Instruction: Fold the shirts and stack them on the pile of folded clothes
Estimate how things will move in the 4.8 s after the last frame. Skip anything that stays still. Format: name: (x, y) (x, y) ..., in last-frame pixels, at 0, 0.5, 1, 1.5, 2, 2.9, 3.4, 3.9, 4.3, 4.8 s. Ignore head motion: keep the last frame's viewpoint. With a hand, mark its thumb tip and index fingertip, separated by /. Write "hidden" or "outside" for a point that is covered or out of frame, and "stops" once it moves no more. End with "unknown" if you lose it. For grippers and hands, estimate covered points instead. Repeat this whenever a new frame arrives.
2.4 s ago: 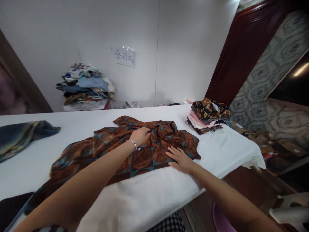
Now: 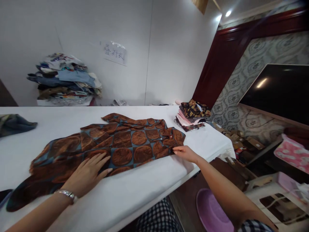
brown and blue patterned shirt: (121, 145) (120, 146) (122, 145) (124, 145) (122, 142) (125, 142) (123, 146) (123, 147) (124, 146) (127, 150)
left hand: (110, 170)/(111, 159) (106, 170)/(107, 156) (109, 168)/(110, 156) (100, 159)/(99, 152) (89, 145)/(87, 145) (96, 157)/(99, 156) (96, 147)/(94, 150) (88, 164)/(92, 166) (89, 182)/(92, 171) (80, 186)/(89, 184)
right hand: (174, 153)/(171, 150) (181, 131)/(183, 134) (183, 135)/(185, 137) (183, 149)/(182, 146) (179, 140)/(178, 140) (179, 144)/(176, 143) (179, 141)/(178, 142) (175, 150)/(172, 149) (178, 153)/(173, 151) (187, 152)/(182, 154)

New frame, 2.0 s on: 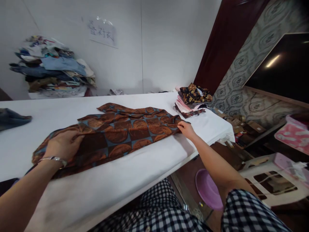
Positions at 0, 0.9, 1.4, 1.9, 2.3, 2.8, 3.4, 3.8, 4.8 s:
brown and blue patterned shirt: (118, 132) (121, 132) (120, 135) (120, 137) (121, 135) (124, 139) (122, 140) (122, 140) (125, 141)
left hand: (84, 136)/(84, 136) (92, 147)/(96, 146) (91, 137)/(90, 141) (86, 154)/(91, 155) (89, 169)/(91, 160) (81, 173)/(90, 171) (84, 159)/(86, 155) (82, 147)/(85, 149) (70, 126)/(71, 129)
right hand: (178, 127)/(177, 128) (177, 132)/(174, 131) (177, 129)/(176, 129) (173, 137)/(171, 137) (176, 140)/(172, 139) (186, 139)/(181, 141) (170, 139)/(167, 136) (164, 131)/(164, 133) (146, 148)/(143, 140)

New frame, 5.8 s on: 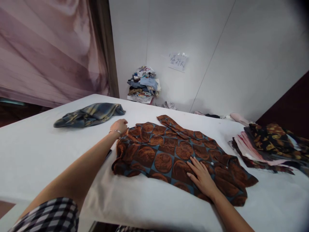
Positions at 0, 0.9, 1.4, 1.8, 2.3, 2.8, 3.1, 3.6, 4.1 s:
right hand: (188, 173)/(186, 163) (196, 167)/(193, 158) (227, 178)/(223, 176) (223, 177)/(221, 176) (222, 167)/(220, 168) (204, 174)/(201, 162) (197, 174)/(195, 161) stops

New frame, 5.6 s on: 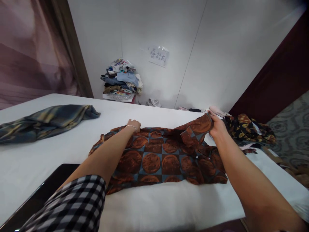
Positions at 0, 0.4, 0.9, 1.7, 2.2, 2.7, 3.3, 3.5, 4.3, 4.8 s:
brown and blue patterned shirt: (154, 155) (154, 156) (153, 161) (150, 160) (153, 161) (156, 159) (153, 158) stops
left hand: (138, 130)/(139, 129) (137, 132)/(139, 129) (127, 148)/(129, 149) (179, 179)/(180, 169) (201, 176)/(199, 176) (164, 147)/(166, 144) (152, 132)/(151, 133) (133, 136)/(128, 135) (128, 138)/(129, 136) (132, 141)/(131, 142)
right hand: (208, 114)/(209, 111) (218, 115)/(218, 112) (233, 144)/(233, 137) (219, 146)/(218, 144) (211, 146)/(211, 144) (203, 154)/(202, 145) (190, 147)/(187, 137) (189, 148)/(186, 140) (187, 136)/(186, 132) (178, 147)/(175, 146)

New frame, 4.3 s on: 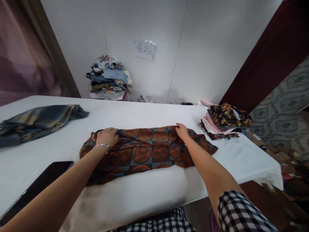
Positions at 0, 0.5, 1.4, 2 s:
left hand: (118, 133)/(119, 131) (122, 135)/(122, 137) (120, 142)/(118, 144) (120, 143)/(117, 145)
right hand: (177, 127)/(175, 123) (168, 138)/(166, 137) (166, 143)/(166, 137) (192, 136)/(190, 133)

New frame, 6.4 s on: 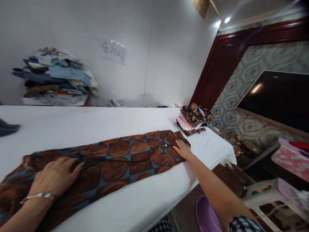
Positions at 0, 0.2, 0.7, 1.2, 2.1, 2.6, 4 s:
brown and blue patterned shirt: (117, 162) (120, 163) (117, 167) (129, 165) (139, 160) (156, 153) (138, 159)
right hand: (175, 144)/(176, 138) (176, 147)/(177, 141) (124, 156)/(123, 143) (103, 178)/(106, 165) (104, 178)/(102, 163) (137, 138)/(128, 142) (106, 189)/(107, 170)

